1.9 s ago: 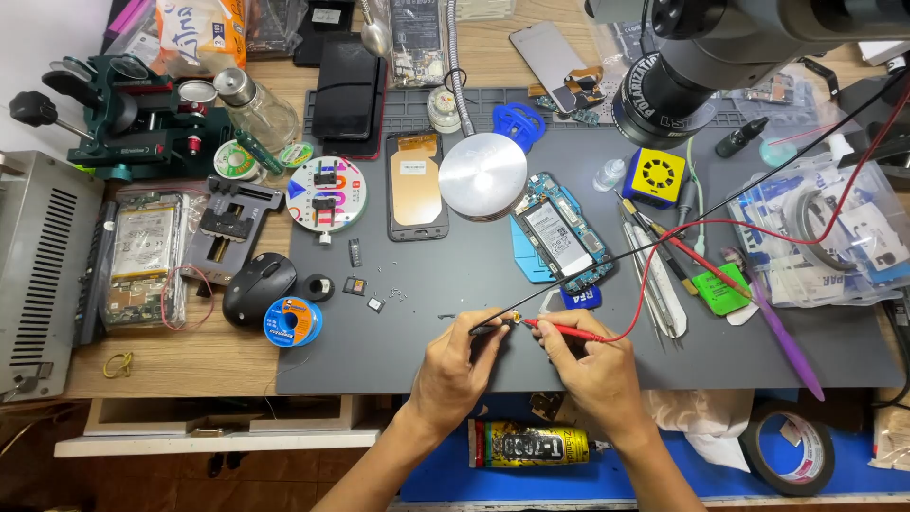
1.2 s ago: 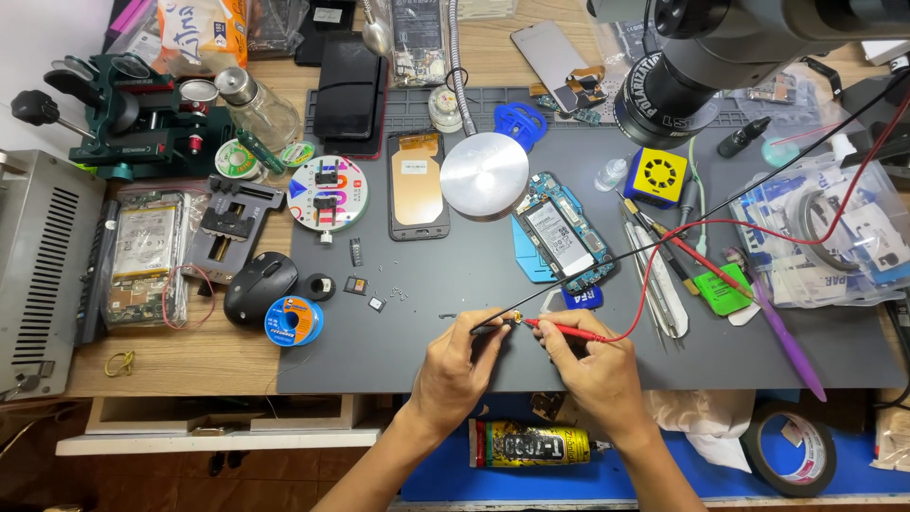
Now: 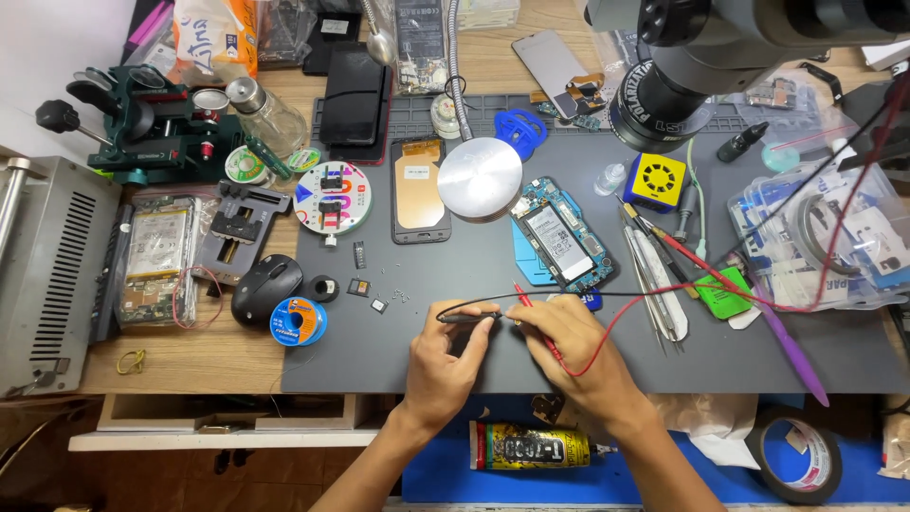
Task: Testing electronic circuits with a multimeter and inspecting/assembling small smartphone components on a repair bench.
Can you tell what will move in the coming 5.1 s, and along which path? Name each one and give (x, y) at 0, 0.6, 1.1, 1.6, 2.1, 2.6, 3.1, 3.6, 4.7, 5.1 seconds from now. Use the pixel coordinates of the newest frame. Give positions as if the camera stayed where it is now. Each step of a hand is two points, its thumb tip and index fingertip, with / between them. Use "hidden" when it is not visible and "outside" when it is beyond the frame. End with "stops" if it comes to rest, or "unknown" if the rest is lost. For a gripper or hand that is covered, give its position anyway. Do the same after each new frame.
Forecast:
red multimeter probe: (542, 331) (566, 328) (564, 344) stops
black multimeter probe: (466, 319) (470, 317) (479, 332) stops
left hand: (487, 324)/(478, 315) (488, 325)/(485, 312) (499, 340)/(490, 320) stops
right hand: (525, 333)/(510, 315) (550, 323)/(537, 295) (545, 345)/(541, 333) stops

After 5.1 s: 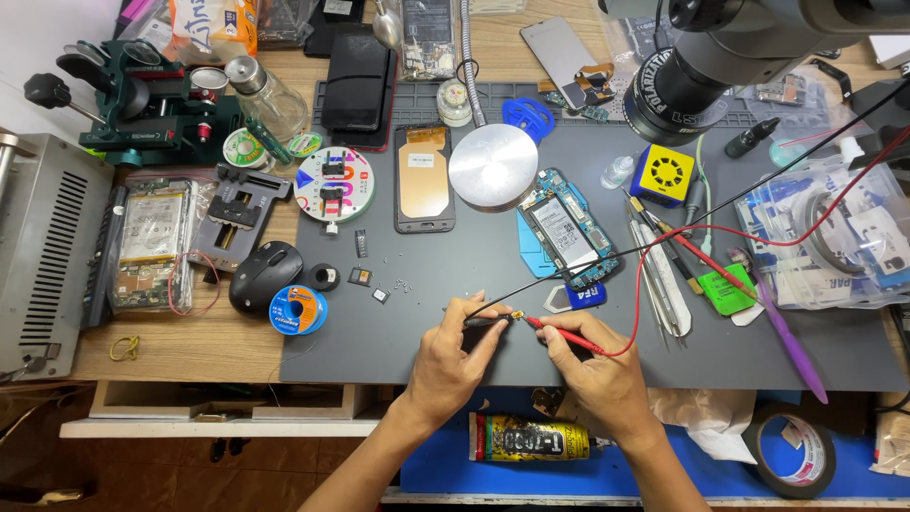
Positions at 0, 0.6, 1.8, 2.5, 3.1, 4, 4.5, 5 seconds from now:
red multimeter probe: (567, 334) (565, 335) (567, 336) (571, 336) (577, 323) (534, 321) (577, 306) (550, 282)
right hand: (549, 333)/(540, 328) (547, 332)/(537, 324) (549, 335)/(539, 330) (551, 334)/(543, 327) (558, 322)/(549, 316) (526, 329)/(525, 319) (559, 307)/(547, 300) (534, 292)/(526, 286)

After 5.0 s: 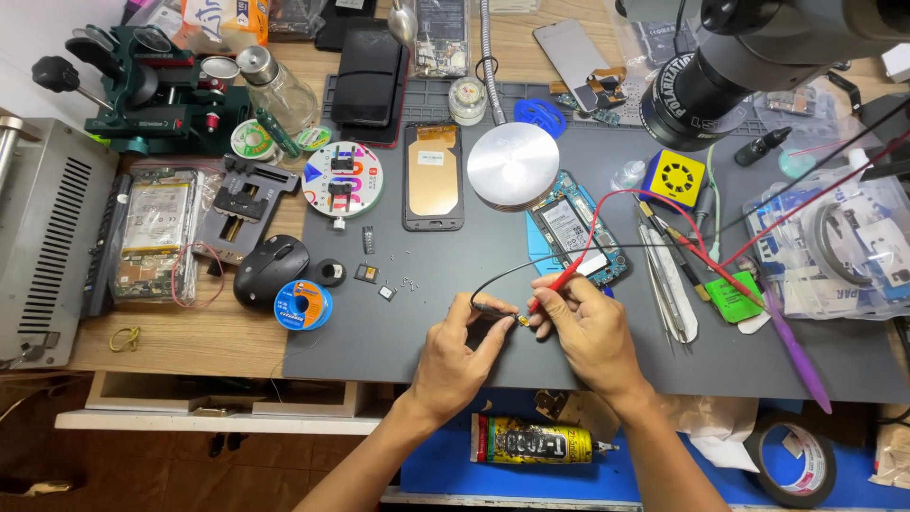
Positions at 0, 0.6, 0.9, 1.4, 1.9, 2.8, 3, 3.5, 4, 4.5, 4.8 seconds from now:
red multimeter probe: (557, 283) (551, 280) (551, 279) (549, 279) (546, 279) (529, 290) (528, 284) (518, 287) (518, 286) stops
black multimeter probe: (491, 309) (491, 308) (492, 306) (490, 304) (491, 301) (501, 294) (497, 294) (489, 290) (492, 292) (485, 288) (485, 289)
left hand: (509, 323)/(502, 312) (509, 319)/(504, 307) (510, 319)/(505, 307) (509, 317)/(504, 306) (512, 314)/(505, 303) (516, 311)/(509, 300) (515, 309)/(507, 300) (510, 306)/(515, 289) (517, 303)/(518, 290) (515, 299)/(517, 290) (512, 301)/(518, 302)
right hand: (542, 293)/(533, 287) (535, 286)/(526, 283) (534, 288)/(526, 284) (534, 286)/(526, 284) (533, 287)/(525, 285) (524, 307)/(510, 298) (523, 304)/(512, 296) (520, 309)/(506, 291) (526, 312)/(511, 290) (676, 276)/(677, 257) (697, 288)/(692, 275)

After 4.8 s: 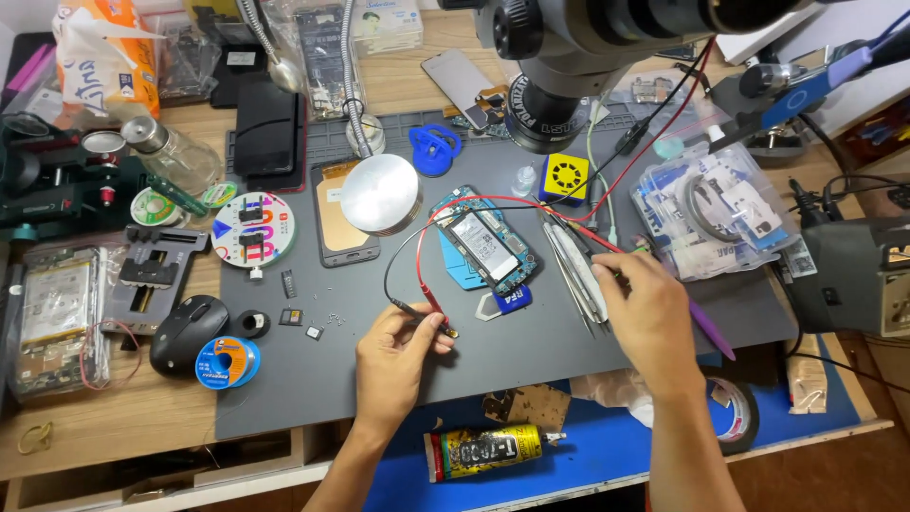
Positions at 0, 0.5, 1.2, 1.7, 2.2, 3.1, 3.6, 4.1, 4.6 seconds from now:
grey precision screwdriver: hidden hidden hidden hidden hidden (515, 341) (497, 358) stops
right hand: (600, 272)/(595, 261) (604, 253)/(604, 247) (596, 267)/(590, 266) (597, 205)/(606, 188) (634, 226)/(613, 218) (487, 348)/(484, 328) (471, 358)/(473, 349) stops

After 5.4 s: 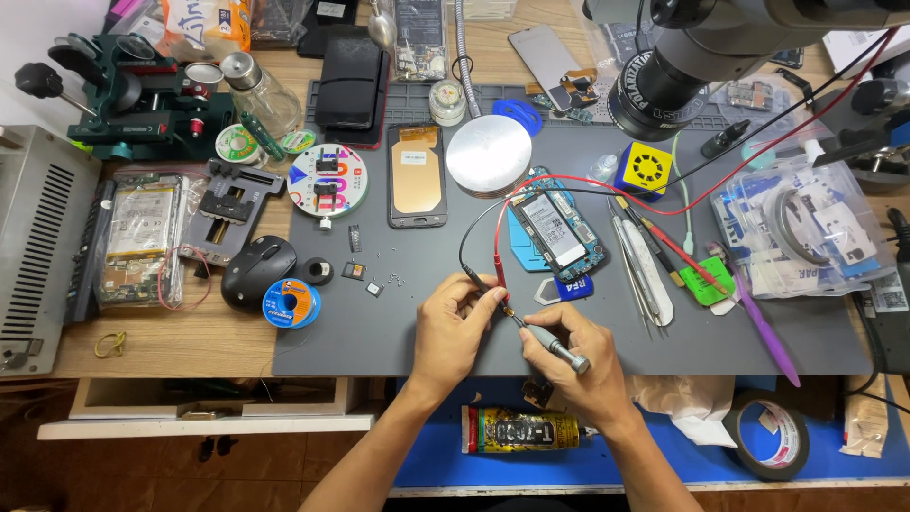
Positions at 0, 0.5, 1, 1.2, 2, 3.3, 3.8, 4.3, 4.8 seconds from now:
red multimeter probe: (500, 274) (501, 275) (500, 275) (500, 274) (495, 266) (502, 271) (507, 267) (534, 277) (542, 280)
grey precision screwdriver: (550, 343) (549, 342) (548, 342) (548, 341) (549, 334) (555, 338) (539, 296) (558, 299) (566, 301)
left hand: (500, 291)/(501, 294) (500, 291)/(501, 294) (500, 292)/(501, 294) (500, 292)/(501, 294) (495, 282)/(497, 282) (503, 291)/(505, 290) (500, 290)/(503, 282) (488, 287)/(494, 272) (489, 288)/(496, 280)
right hand: (526, 337)/(527, 332) (526, 338)/(528, 333) (526, 338)/(529, 333) (526, 338)/(530, 336) (526, 329)/(531, 327) (531, 333)/(531, 326) (498, 282)/(499, 272) (526, 285)/(525, 275) (536, 285)/(533, 272)

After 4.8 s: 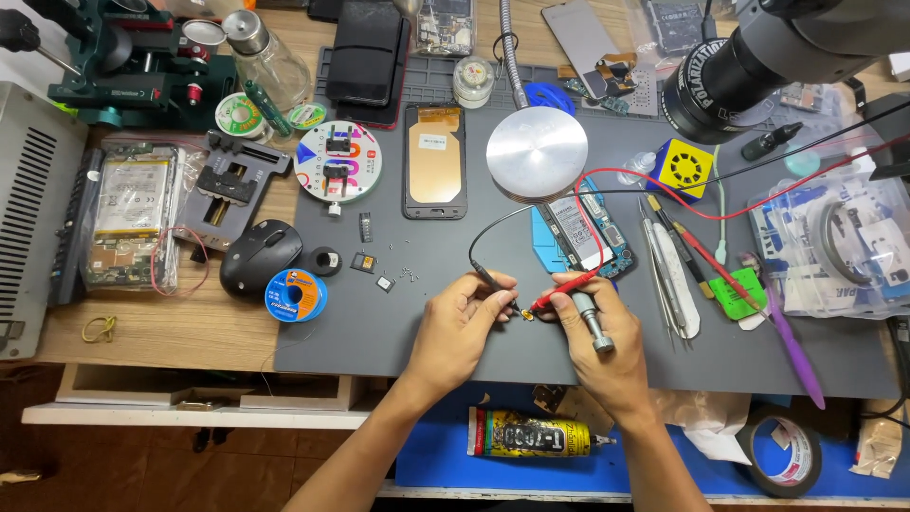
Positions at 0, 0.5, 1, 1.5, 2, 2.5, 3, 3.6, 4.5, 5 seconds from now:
red multimeter probe: (564, 289) (566, 290) (565, 291) (578, 294) (572, 297) (572, 296) (563, 298) (547, 290) stops
grey precision screwdriver: (589, 313) (589, 313) (589, 314) (602, 320) (594, 320) (594, 320) (572, 327) (566, 326) (567, 363) (565, 363)
left hand: (505, 293)/(513, 283) (507, 293)/(515, 284) (508, 293)/(515, 285) (512, 297)/(517, 289) (515, 297)/(518, 284) (512, 298)/(488, 294) (529, 307)/(536, 293) (540, 306)/(540, 303) stops
right hand: (558, 294)/(555, 278) (561, 295)/(557, 279) (560, 296)/(557, 279) (573, 298)/(569, 282) (567, 303)/(564, 287) (566, 303)/(563, 288) (544, 316)/(554, 287) (540, 320)/(552, 293) (544, 358)/(554, 337) (544, 357)/(553, 337)

